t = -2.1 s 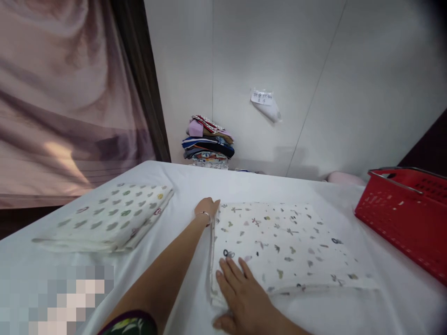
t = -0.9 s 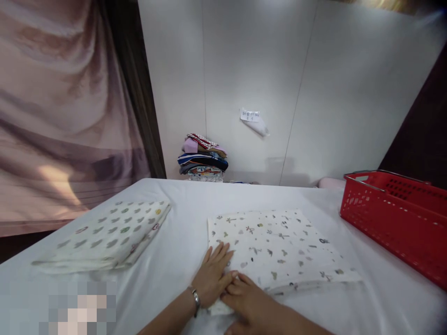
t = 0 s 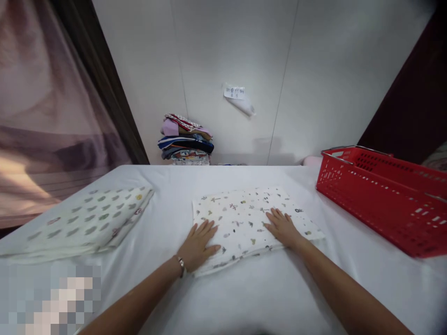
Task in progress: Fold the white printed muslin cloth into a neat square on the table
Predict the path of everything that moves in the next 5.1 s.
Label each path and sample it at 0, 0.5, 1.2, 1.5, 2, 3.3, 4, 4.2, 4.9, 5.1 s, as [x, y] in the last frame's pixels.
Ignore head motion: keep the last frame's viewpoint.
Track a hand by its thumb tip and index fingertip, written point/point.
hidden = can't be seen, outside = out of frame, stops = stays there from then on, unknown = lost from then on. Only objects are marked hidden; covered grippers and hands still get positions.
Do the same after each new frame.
white muslin cloth with small prints: [249, 221] [249, 221] [242, 221] [240, 216] [239, 209] stops
left hand: [219, 245]/[218, 227] [220, 244]/[220, 228] [204, 199]/[195, 198] [199, 189]/[193, 191] [205, 201]/[199, 191] [217, 236]/[217, 228] [226, 236]/[228, 233] [225, 237]/[228, 233] [188, 233]/[190, 235] [189, 232]/[185, 234]
right hand: [267, 224]/[266, 214] [270, 219]/[270, 209] [278, 192]/[283, 192] [276, 186]/[279, 187] [276, 189]/[281, 185] [266, 228]/[260, 227] [261, 232]/[257, 233] [261, 233]/[256, 232] [261, 238]/[257, 234] [261, 238]/[257, 235]

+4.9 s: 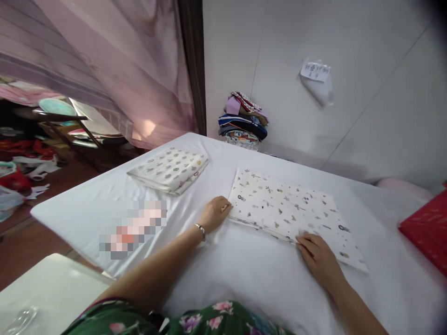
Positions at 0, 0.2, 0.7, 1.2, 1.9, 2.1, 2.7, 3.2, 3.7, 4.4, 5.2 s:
left hand: [231, 207]/[231, 208] [231, 206]/[227, 206] [233, 199]/[228, 202] [239, 177]/[237, 179] [240, 169]/[238, 171] [238, 169]/[237, 171] [239, 166]/[236, 170] [239, 174]/[235, 178] [237, 190]/[230, 194] [232, 191]/[231, 194] [238, 190]/[231, 196]

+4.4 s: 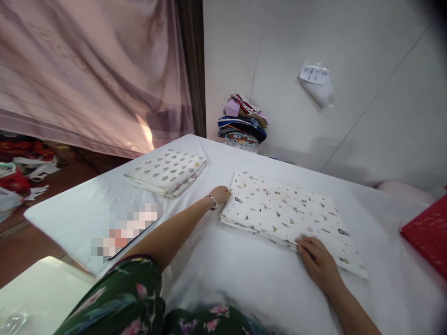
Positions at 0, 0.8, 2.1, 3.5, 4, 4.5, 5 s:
left hand: [230, 194]/[229, 197] [236, 193]/[229, 198] [227, 209]/[223, 210] [226, 220]/[228, 216] [226, 220]/[235, 210] [223, 220]/[225, 213] [226, 220]/[228, 216]
right hand: [301, 250]/[295, 242] [301, 250]/[296, 243] [303, 252]/[298, 244] [304, 251]/[295, 241] [382, 273]/[376, 275] [358, 264]/[368, 278] [364, 262]/[370, 270]

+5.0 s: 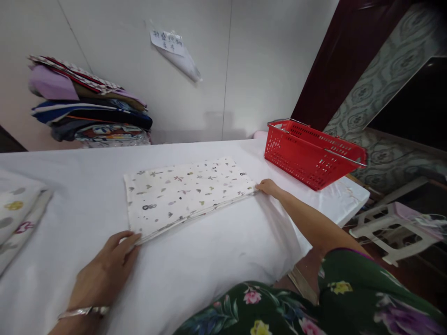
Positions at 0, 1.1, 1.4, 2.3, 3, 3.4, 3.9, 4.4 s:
white muslin cloth with small prints: [191, 190] [195, 200] [199, 199] [201, 192] stops
left hand: [136, 243]/[140, 237] [140, 249]/[146, 241] [142, 253]/[147, 243] [138, 189]/[136, 193] [130, 177]/[128, 180] [130, 175]/[125, 177] [159, 179]/[149, 174] [177, 211]/[169, 197]

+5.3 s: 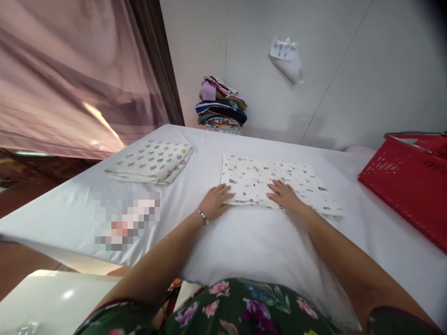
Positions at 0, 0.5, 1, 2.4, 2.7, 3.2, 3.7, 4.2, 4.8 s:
left hand: [230, 206]/[234, 195] [229, 202]/[233, 197] [231, 199]/[232, 198] [224, 202]/[228, 196] [224, 195]/[227, 195] [225, 194]/[226, 197] [227, 194]/[226, 197] [241, 166]/[234, 158] unknown
right hand: [269, 194]/[268, 186] [262, 203]/[257, 198] [262, 202]/[258, 201] [260, 205]/[254, 201] [267, 203]/[262, 197] [326, 209]/[322, 203] [297, 185]/[297, 180] [286, 177]/[287, 171] [300, 164]/[304, 162]

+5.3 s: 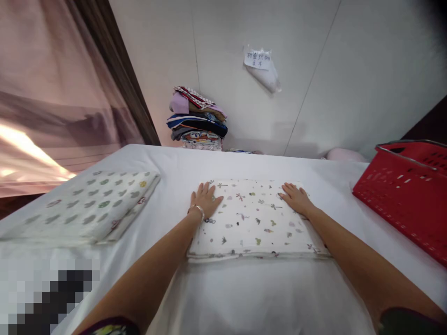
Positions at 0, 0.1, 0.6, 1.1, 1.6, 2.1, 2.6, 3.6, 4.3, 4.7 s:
white muslin cloth with small prints: [254, 216] [254, 216] [254, 216] [254, 216] [268, 225] [271, 228] [270, 229] [264, 234] [258, 232] [262, 221]
left hand: [222, 197]/[214, 186] [222, 197]/[214, 186] [219, 205]/[211, 193] [203, 236]/[196, 223] [206, 238]/[195, 231] [206, 238]/[192, 228] [201, 249]/[193, 232] [198, 248]/[194, 238] [196, 242]/[192, 232] [196, 191]/[198, 192]
right hand: [281, 195]/[280, 188] [283, 196]/[282, 190] [315, 226]/[312, 215] [328, 233]/[331, 223] [334, 233]/[337, 225] [337, 239]/[339, 226] [338, 237]/[339, 226] unknown

